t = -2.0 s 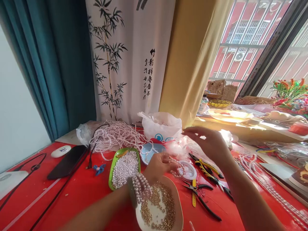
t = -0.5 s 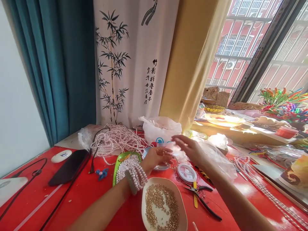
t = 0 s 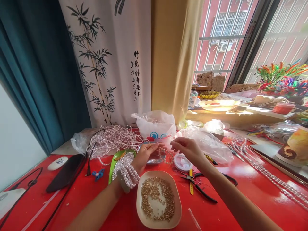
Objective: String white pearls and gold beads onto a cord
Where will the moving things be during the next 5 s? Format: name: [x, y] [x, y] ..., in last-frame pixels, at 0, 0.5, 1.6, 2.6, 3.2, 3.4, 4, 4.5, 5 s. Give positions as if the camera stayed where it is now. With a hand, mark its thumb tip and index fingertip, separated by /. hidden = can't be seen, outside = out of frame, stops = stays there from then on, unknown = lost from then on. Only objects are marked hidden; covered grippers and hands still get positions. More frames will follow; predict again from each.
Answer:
pearl bracelet in clear pouch: [165, 155] [168, 158] [166, 157] [167, 163] [161, 160] [161, 161] [147, 148] [141, 143] [143, 145]
left hand: [160, 143]/[165, 145] [164, 150]/[165, 148] [164, 149]/[162, 147] [169, 155]/[169, 154] [163, 148]/[167, 151] [163, 149]/[165, 150] [148, 137]/[150, 137] [141, 133]/[143, 133] [144, 135]/[145, 135]
right hand: [172, 143]/[172, 149] [171, 144]/[172, 151] [172, 144]/[171, 141] [187, 136]/[183, 138] [164, 148]/[160, 147] [165, 145]/[162, 147] [172, 112]/[173, 114] [156, 116]/[160, 119] [159, 116]/[158, 113]

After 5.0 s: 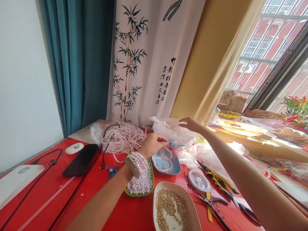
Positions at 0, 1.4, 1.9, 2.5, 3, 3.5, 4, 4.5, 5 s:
pearl bracelet in clear pouch: [166, 154] outside outside outside outside outside outside outside outside
left hand: [169, 144]/[169, 143] outside/[221, 223] outside outside outside outside outside outside outside
right hand: [180, 125]/[179, 122] outside unknown

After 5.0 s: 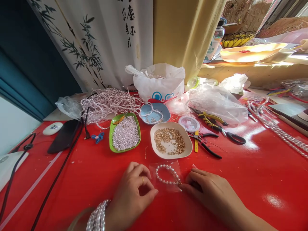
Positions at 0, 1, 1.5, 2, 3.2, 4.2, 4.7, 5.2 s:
translucent plastic bag: [218, 105] [218, 105] [230, 101] [227, 101] [220, 91] [228, 93] [234, 95] [220, 98]
yellow-handled pliers: [209, 118] [209, 118] [209, 118] [209, 118] [209, 118] [259, 146] [238, 148] [238, 148]
left hand: [155, 189]/[152, 193] [147, 177]/[150, 172] unknown
right hand: [185, 183]/[191, 188] [179, 192]/[170, 184] [204, 89]/[202, 94] [245, 82]/[240, 87] [264, 80]/[259, 83] [266, 156]/[252, 141] [229, 92]/[226, 89] [225, 111]/[228, 96]

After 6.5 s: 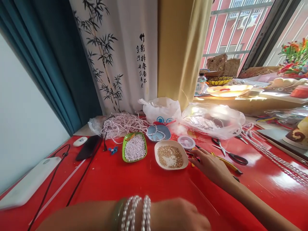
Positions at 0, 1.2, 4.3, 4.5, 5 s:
round spool of clear cord: [186, 142] [185, 141] [198, 131] stops
right hand: [192, 158]/[192, 157] [187, 145]/[184, 148] [208, 131]/[203, 130] [212, 133]/[214, 139] [208, 139]/[206, 139]

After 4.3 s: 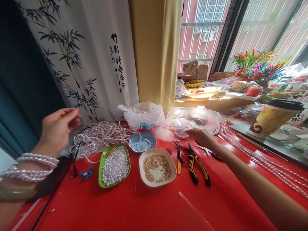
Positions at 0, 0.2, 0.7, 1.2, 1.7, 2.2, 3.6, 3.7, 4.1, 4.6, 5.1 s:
left hand: [78, 113]/[76, 110] [119, 130]/[118, 128] [180, 142]/[182, 143] [182, 139]/[182, 132] [174, 137]/[175, 134] [175, 137]/[176, 134] [175, 137]/[176, 134] [176, 137]/[176, 134] [179, 133]/[183, 133] [202, 131]/[202, 133] [127, 83]/[132, 86]
right hand: [191, 133]/[186, 132] [194, 134]/[196, 140] [191, 140]/[189, 141] [194, 142]/[196, 145] [196, 144]/[195, 146] [200, 141]/[202, 144] [201, 143]/[202, 143] [203, 149]/[205, 148] [202, 159]/[204, 160] [203, 128]/[199, 130] [189, 134]/[186, 136]

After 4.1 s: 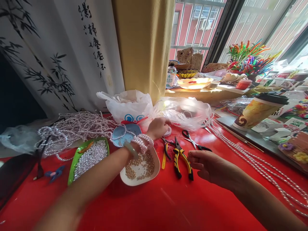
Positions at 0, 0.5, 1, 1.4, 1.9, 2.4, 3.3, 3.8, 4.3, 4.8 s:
left hand: [166, 126]/[171, 126] [189, 124]/[189, 127] [93, 55]/[100, 61] [39, 78]/[40, 78] [24, 91]/[27, 91] [74, 105]/[82, 106] [110, 133]/[110, 131] [117, 139]/[117, 136] [122, 146]/[120, 147] [126, 158]/[131, 155]
right hand: [187, 154]/[189, 155] [190, 121]/[186, 123] [175, 127]/[173, 129] [141, 147]/[136, 143] [163, 117]/[161, 121] [173, 109]/[169, 108] [124, 144]/[121, 141] [140, 122]/[138, 129] [161, 103]/[158, 107] [179, 96]/[174, 95]

